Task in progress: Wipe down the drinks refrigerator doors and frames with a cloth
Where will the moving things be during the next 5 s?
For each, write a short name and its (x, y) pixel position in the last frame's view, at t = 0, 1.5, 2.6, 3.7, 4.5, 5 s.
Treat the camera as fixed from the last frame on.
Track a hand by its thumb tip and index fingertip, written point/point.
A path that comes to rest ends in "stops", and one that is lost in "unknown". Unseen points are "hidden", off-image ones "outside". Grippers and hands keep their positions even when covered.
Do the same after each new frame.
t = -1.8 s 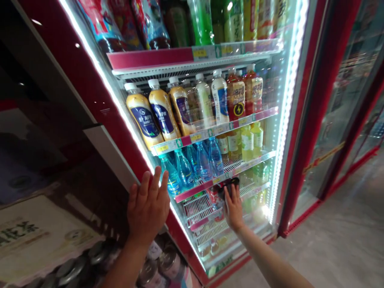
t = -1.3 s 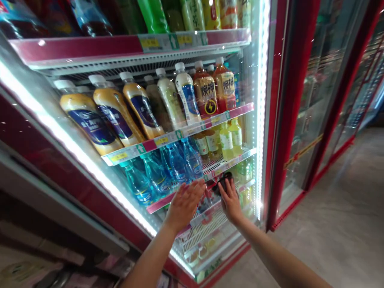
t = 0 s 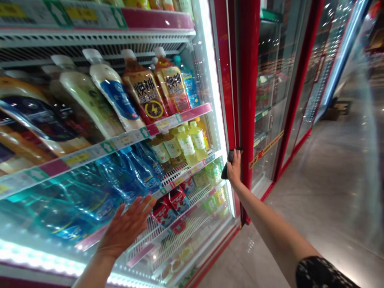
dark cleaning cloth: (230, 162) (188, 203) (188, 208) (166, 214) (132, 232) (89, 268)
left hand: (148, 218)/(157, 203) (149, 222)/(158, 206) (144, 236)/(148, 223) (153, 255)/(139, 258) (150, 263)/(137, 259) outside
right hand: (229, 162)/(234, 148) (189, 212)/(176, 208) (183, 215)/(168, 220) (170, 220)/(154, 227) (139, 243)/(124, 242) (100, 272)/(74, 279)

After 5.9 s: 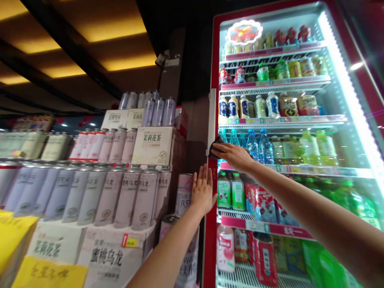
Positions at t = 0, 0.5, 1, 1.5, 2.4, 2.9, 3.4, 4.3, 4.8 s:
dark cleaning cloth: (218, 148) (220, 170) (221, 161) (256, 152) (299, 156) (325, 156) (367, 159) outside outside
left hand: (215, 192)/(210, 168) (218, 205)/(211, 178) (216, 205)/(211, 178) (228, 195)/(223, 170) (266, 195)/(265, 168) (295, 196)/(295, 165) (298, 199)/(296, 166) (299, 198)/(295, 165) (298, 195)/(297, 165)
right hand: (226, 153)/(212, 149) (220, 179)/(211, 172) (221, 171)/(212, 164) (250, 166)/(243, 157) (293, 169)/(288, 157) (318, 169)/(313, 154) (352, 166)/(350, 151) outside outside

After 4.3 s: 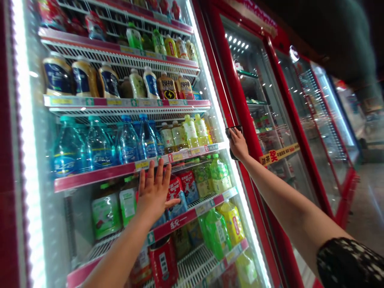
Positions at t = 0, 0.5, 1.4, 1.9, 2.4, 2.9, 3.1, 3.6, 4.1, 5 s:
dark cleaning cloth: (233, 135) (235, 141) (224, 148) (213, 153) (209, 149) (189, 155) (170, 186) (157, 187) (144, 197) (107, 200)
left hand: (180, 198)/(170, 166) (178, 196)/(170, 165) (180, 198)/(170, 166) (179, 200)/(170, 166) (180, 202)/(171, 166) (130, 237)/(126, 195) (118, 246)/(116, 202) (119, 247)/(115, 205) (115, 255)/(102, 216) outside/(70, 243)
right hand: (231, 141)/(230, 132) (233, 151)/(231, 141) (220, 158)/(219, 147) (210, 165)/(208, 154) (205, 160)/(203, 147) (186, 171)/(180, 156) (174, 200)/(158, 192) (161, 204)/(142, 196) (151, 211)/(129, 205) (114, 222)/(86, 217)

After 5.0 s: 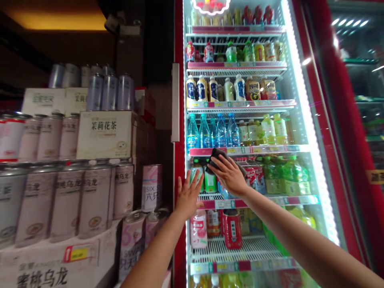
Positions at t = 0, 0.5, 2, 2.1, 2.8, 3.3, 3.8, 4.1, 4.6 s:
dark cleaning cloth: (219, 160) (211, 158) (185, 175) (193, 160) (216, 178) (222, 178) (233, 170) (276, 161) (286, 164)
left hand: (202, 203)/(204, 176) (199, 211)/(199, 180) (181, 220)/(175, 193) (182, 218)/(177, 190) (196, 202)/(195, 175) (200, 200)/(200, 174) (218, 200)/(219, 171) (225, 199)/(231, 170) (222, 198)/(231, 170)
right hand: (221, 174)/(211, 165) (213, 172)/(202, 162) (189, 191)/(176, 188) (193, 179)/(181, 173) (215, 185)/(206, 182) (225, 189)/(213, 181) (237, 186)/(226, 174) (263, 173)/(260, 158) (274, 175)/(271, 160)

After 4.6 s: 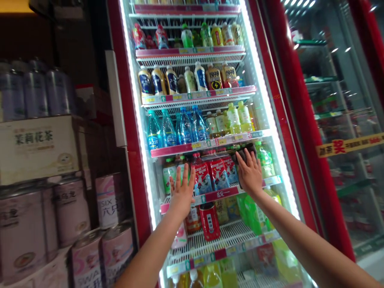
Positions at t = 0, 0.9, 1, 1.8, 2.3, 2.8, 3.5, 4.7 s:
dark cleaning cloth: (245, 155) (262, 145) (264, 156) (283, 138) (287, 139) (290, 156) (256, 164) (254, 170)
left hand: (190, 199)/(195, 170) (223, 177)/(228, 158) (223, 179)/(227, 159) (225, 182)/(228, 157) (228, 182)/(229, 157) (227, 182)/(229, 157) (227, 183)/(227, 158) (200, 209)/(203, 178)
right hand: (237, 168)/(231, 154) (257, 158)/(251, 146) (260, 165)/(254, 152) (280, 141)/(279, 131) (284, 144)/(282, 133) (284, 163)/(283, 150) (255, 176)/(248, 166) (252, 182)/(243, 172)

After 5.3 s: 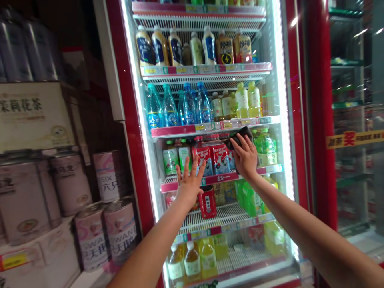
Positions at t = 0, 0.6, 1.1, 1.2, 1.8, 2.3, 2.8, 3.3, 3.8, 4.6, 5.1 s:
dark cleaning cloth: (241, 138) (214, 150) (204, 145) (195, 156) (168, 180) (157, 177) (149, 191) (153, 218) (156, 207) (207, 168) (225, 170)
left hand: (198, 190)/(205, 162) (173, 196)/(175, 168) (173, 198)/(174, 169) (173, 198)/(174, 169) (151, 213)/(146, 186) (148, 218)/(146, 193) (145, 233)/(138, 208) (147, 247)/(132, 219) (151, 238)/(136, 211) (178, 208)/(171, 180) (183, 208)/(176, 180)
right hand: (234, 153)/(229, 141) (208, 166)/(202, 152) (200, 159)/(193, 149) (193, 172)/(183, 163) (168, 195)/(154, 189) (155, 188)/(141, 183) (145, 204)/(134, 203) (151, 232)/(139, 230) (154, 222)/(139, 219) (200, 184)/(193, 171) (216, 184)/(210, 171)

